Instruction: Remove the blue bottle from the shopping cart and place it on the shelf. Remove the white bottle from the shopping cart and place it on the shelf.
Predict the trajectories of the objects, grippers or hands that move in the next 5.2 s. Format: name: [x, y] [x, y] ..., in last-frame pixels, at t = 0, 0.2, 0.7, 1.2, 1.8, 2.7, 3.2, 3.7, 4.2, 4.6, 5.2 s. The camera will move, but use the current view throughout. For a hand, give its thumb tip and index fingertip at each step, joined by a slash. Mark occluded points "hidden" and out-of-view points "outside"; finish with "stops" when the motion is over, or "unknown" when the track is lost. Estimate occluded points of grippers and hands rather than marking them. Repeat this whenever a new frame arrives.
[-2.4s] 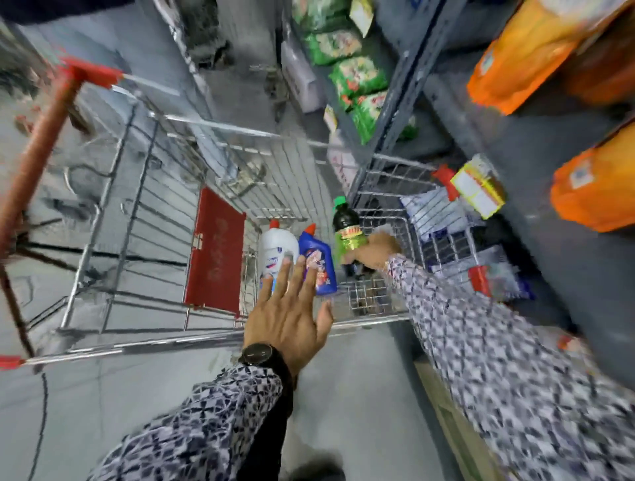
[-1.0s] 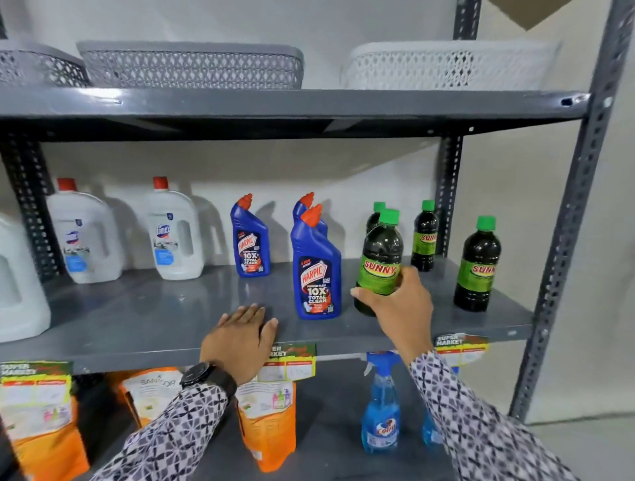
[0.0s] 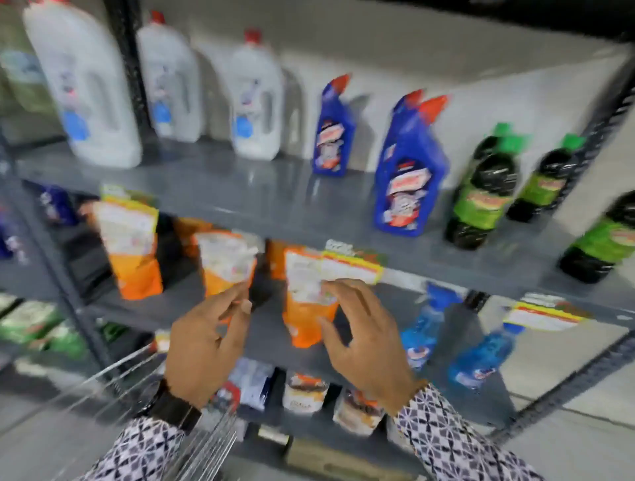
blue Harpic bottle: outside outside outside outside [137, 409] [388, 218] [289, 157] stops
left hand: [247, 304]/[250, 284] [145, 399]/[151, 387] outside outside [127, 433]/[135, 411] [355, 248]/[368, 204] [269, 179]/[275, 143] [234, 188]/[231, 162] [50, 472]/[59, 449] outside outside
right hand: [324, 315]/[324, 282] [206, 392]/[195, 363] outside outside [157, 427]/[162, 408] [391, 258]/[394, 237] [294, 181]/[306, 171] [295, 194]/[313, 170] [117, 415]/[118, 401] outside outside

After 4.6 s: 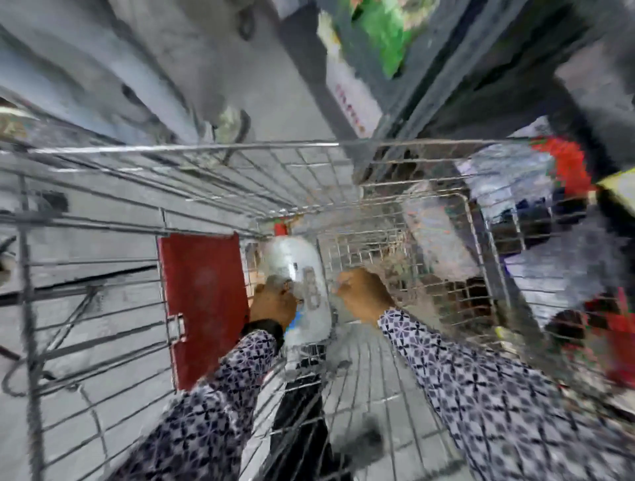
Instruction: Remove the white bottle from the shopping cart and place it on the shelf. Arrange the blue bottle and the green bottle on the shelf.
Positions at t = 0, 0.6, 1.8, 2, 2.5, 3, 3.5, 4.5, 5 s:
white Domex bottle: [297, 285] [315, 290] hidden hidden hidden hidden hidden hidden hidden
left hand: [290, 299]/[285, 294] [298, 293]/[301, 290] unknown

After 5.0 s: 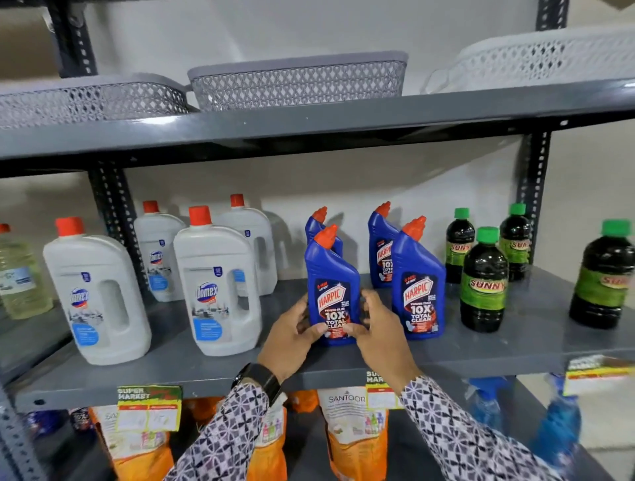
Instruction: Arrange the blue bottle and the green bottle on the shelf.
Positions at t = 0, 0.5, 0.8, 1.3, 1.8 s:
dark Sunny bottle with green cap and label: [484, 283] [484, 283] [484, 283] [504, 278] [533, 283]
left hand: [325, 327]/[321, 296] [303, 322]/[295, 295] [436, 337]/[446, 326] [498, 293]/[492, 281] [524, 314]/[511, 287]
right hand: [345, 325]/[353, 294] [379, 337]/[379, 295] [508, 315]/[518, 285] [506, 315]/[503, 282] [535, 322]/[534, 285]

